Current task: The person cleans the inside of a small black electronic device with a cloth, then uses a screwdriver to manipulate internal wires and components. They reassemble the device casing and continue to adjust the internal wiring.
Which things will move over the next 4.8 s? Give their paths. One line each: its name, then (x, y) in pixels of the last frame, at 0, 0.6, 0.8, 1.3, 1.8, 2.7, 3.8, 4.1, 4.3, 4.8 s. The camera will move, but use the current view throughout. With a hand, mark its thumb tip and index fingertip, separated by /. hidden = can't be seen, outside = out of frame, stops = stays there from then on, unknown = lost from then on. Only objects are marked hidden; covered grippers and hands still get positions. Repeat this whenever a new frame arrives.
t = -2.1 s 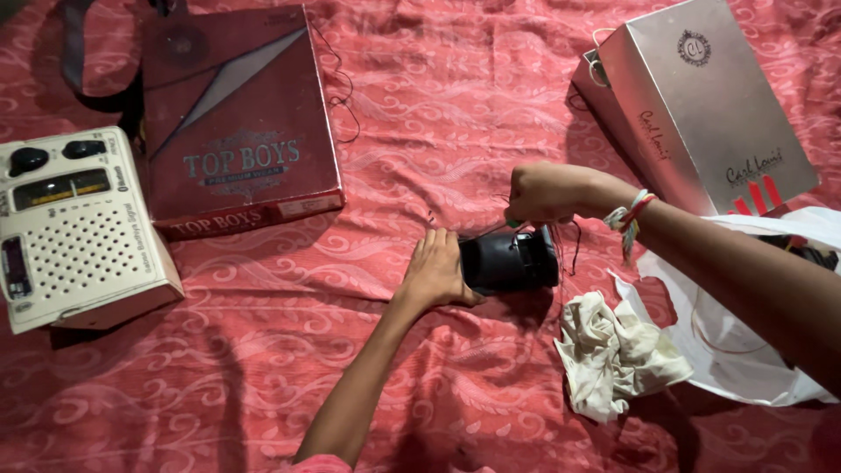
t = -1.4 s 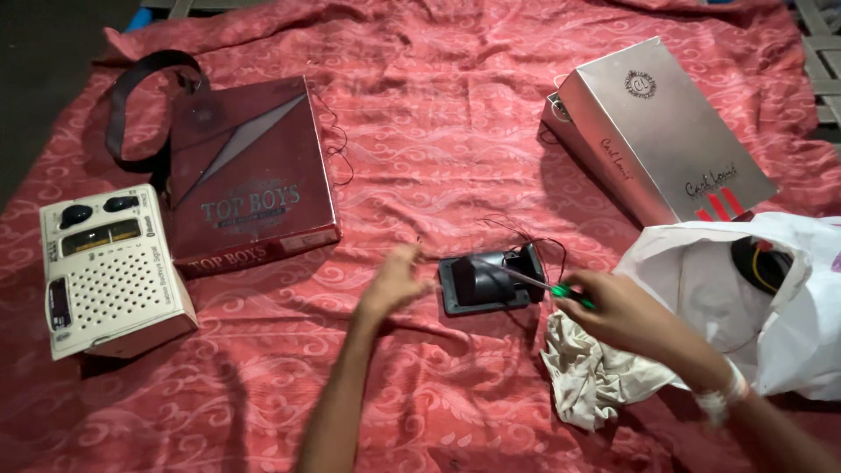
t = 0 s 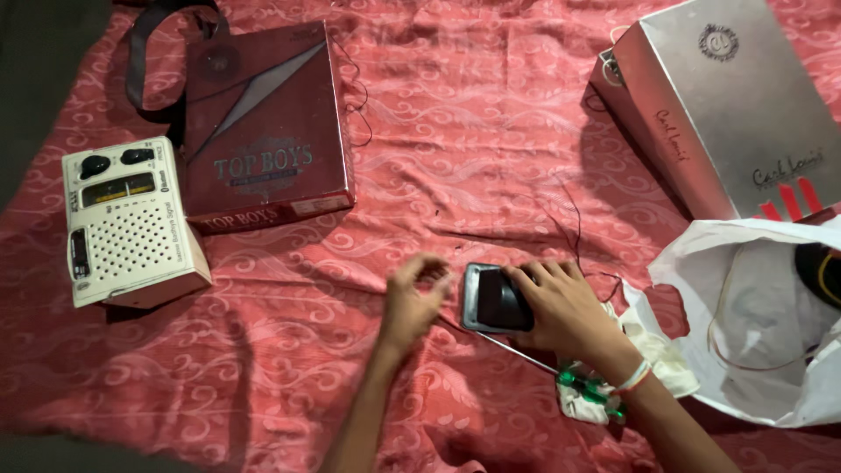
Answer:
small black electronic device with wires: (505, 298) (500, 296) (501, 298) (507, 299) (519, 300) stops
green-handled screwdriver: (555, 372) (555, 372) (555, 372) (555, 372) (545, 368) (593, 360) (599, 372) (596, 374) (596, 375) (602, 380)
left hand: (450, 277)/(448, 267) (456, 319)/(463, 307) (457, 321)/(466, 307) (469, 320)/(459, 300) (470, 320)/(463, 298) (483, 321)/(479, 303) (472, 333)/(478, 319) (466, 335)/(476, 318) (465, 334)/(476, 318) (468, 332)/(454, 288)
right hand: (509, 339)/(507, 268) (496, 334)/(503, 263) (495, 335)/(503, 266) (508, 339)/(508, 271) (549, 375)/(555, 352) (615, 398)/(625, 363) (621, 410)/(626, 370) (623, 412)/(626, 372) (624, 416)/(629, 379) (632, 419)/(633, 380)

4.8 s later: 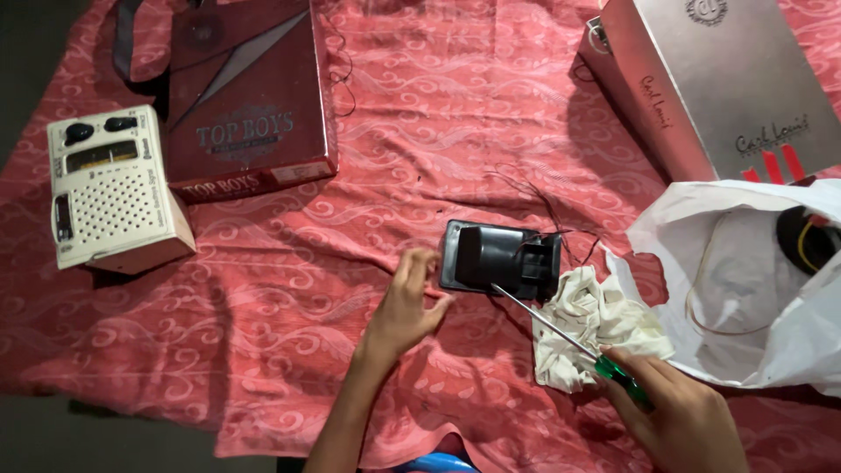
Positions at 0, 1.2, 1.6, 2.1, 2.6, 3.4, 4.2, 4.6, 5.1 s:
small black electronic device with wires: (499, 259) (495, 249) (497, 244) (498, 238) (497, 239) stops
green-handled screwdriver: (578, 346) (528, 323) (525, 317) (529, 321) (530, 316) (526, 316) (522, 305) (504, 295) (471, 267)
left hand: (451, 300)/(438, 256) (465, 283)/(450, 211) (463, 281)/(453, 211) (468, 278)/(453, 207) (468, 280)/(454, 208) stops
right hand: (606, 384)/(610, 346) (553, 372)/(544, 320) (572, 365)/(537, 308) (568, 369)/(549, 317) (580, 360)/(550, 312) (576, 360)/(546, 310) (567, 347)/(542, 300) (540, 337)/(510, 288) (506, 298)/(483, 270)

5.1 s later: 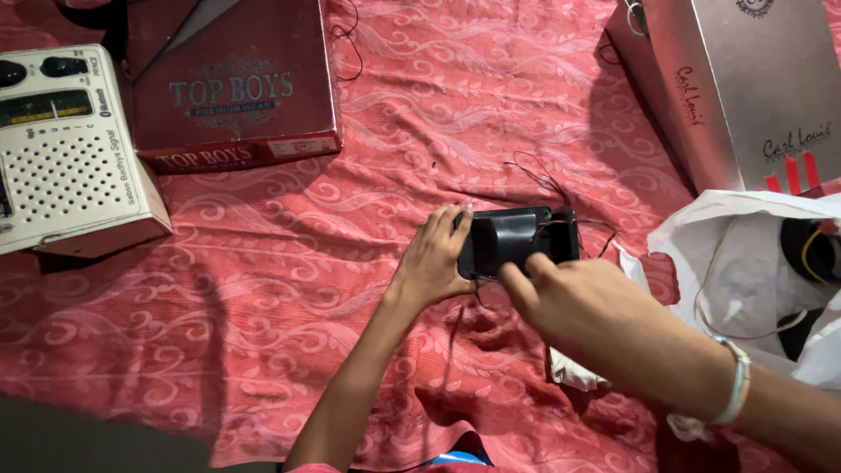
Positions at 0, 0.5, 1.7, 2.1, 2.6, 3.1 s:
small black electronic device with wires: (518, 242) (517, 242) (517, 241) (518, 235) (520, 226) (518, 221)
green-handled screwdriver: (511, 279) (513, 280) (520, 276) (525, 274) (549, 235) (531, 239)
left hand: (483, 280)/(467, 208) (485, 284)/(465, 208) (487, 282)/(466, 206) (487, 278)/(472, 200) (478, 269)/(476, 191) (479, 265)/(474, 188)
right hand: (548, 314)/(522, 281) (534, 305)/(526, 281) (545, 280)/(545, 255) (532, 282)/(551, 269) (542, 231)/(560, 205) (515, 242)/(566, 203)

